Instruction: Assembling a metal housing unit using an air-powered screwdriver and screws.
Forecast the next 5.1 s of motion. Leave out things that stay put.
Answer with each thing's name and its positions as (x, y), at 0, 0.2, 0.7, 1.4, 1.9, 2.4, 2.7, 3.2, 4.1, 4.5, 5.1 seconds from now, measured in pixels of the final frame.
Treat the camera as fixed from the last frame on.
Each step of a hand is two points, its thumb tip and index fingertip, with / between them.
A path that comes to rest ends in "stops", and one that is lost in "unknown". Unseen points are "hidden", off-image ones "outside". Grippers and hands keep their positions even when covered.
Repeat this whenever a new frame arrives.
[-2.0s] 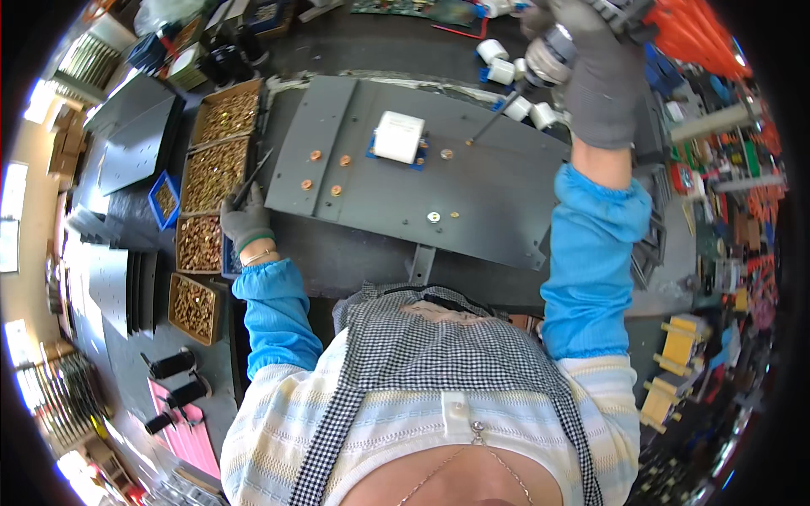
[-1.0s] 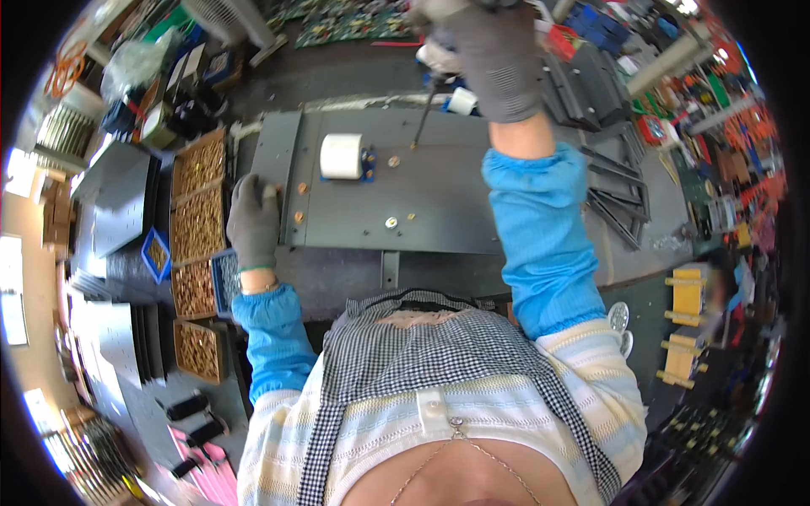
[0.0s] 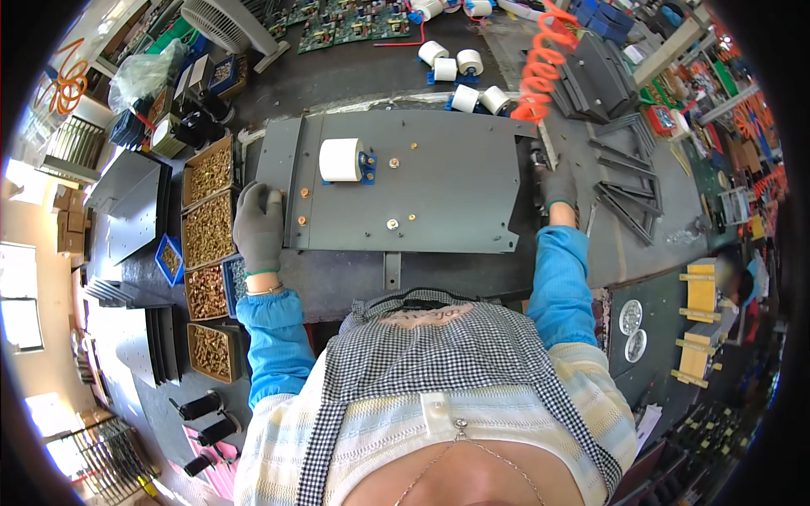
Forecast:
gray metal housing unit: (392, 181) (392, 181) (386, 185) (388, 189) (387, 189) (384, 180) (372, 190) (395, 207) (393, 185) (411, 179) (397, 202)
left hand: (273, 194)/(262, 188) (269, 193)/(258, 188) (267, 191)/(255, 187) (266, 195)/(253, 191) (265, 196)/(253, 191) (263, 192)/(247, 187) (251, 192)/(242, 186) (237, 193)/(224, 176) (280, 195)/(315, 184) (315, 156)/(344, 169) (317, 169)/(369, 188)
right hand: (539, 166)/(560, 159) (536, 167)/(542, 164) (496, 220)/(484, 204) (494, 225)/(483, 211) (493, 226)/(483, 213) (493, 228)/(478, 211) (475, 267)/(457, 237) (429, 344)/(417, 308) (422, 311)/(397, 292) (457, 276)/(424, 268) (503, 296)/(452, 286)

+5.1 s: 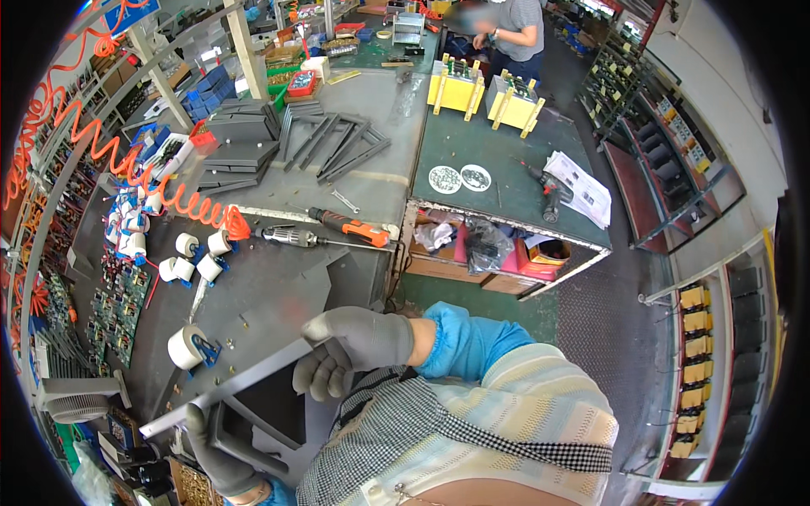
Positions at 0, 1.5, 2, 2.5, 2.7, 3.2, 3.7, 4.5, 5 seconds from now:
gray metal housing unit: (259, 367) (290, 328) (289, 325) (288, 317) (290, 318) (291, 319) (287, 321) (284, 315) (298, 319)
left hand: (189, 412)/(217, 388) (236, 318)/(214, 285) (232, 315)/(210, 288) (232, 309)/(211, 282) (232, 307)/(211, 280) (232, 306)/(212, 282) (233, 309)/(211, 284) (231, 309)/(210, 283) (226, 308)/(205, 283)
right hand: (309, 335)/(295, 367) (341, 258)/(315, 293) (344, 251)/(316, 288) (350, 260)/(333, 276) (443, 156)/(429, 137) (405, 198)/(387, 187) (350, 249)/(342, 227) (329, 276)/(315, 238) (343, 302)/(333, 253)

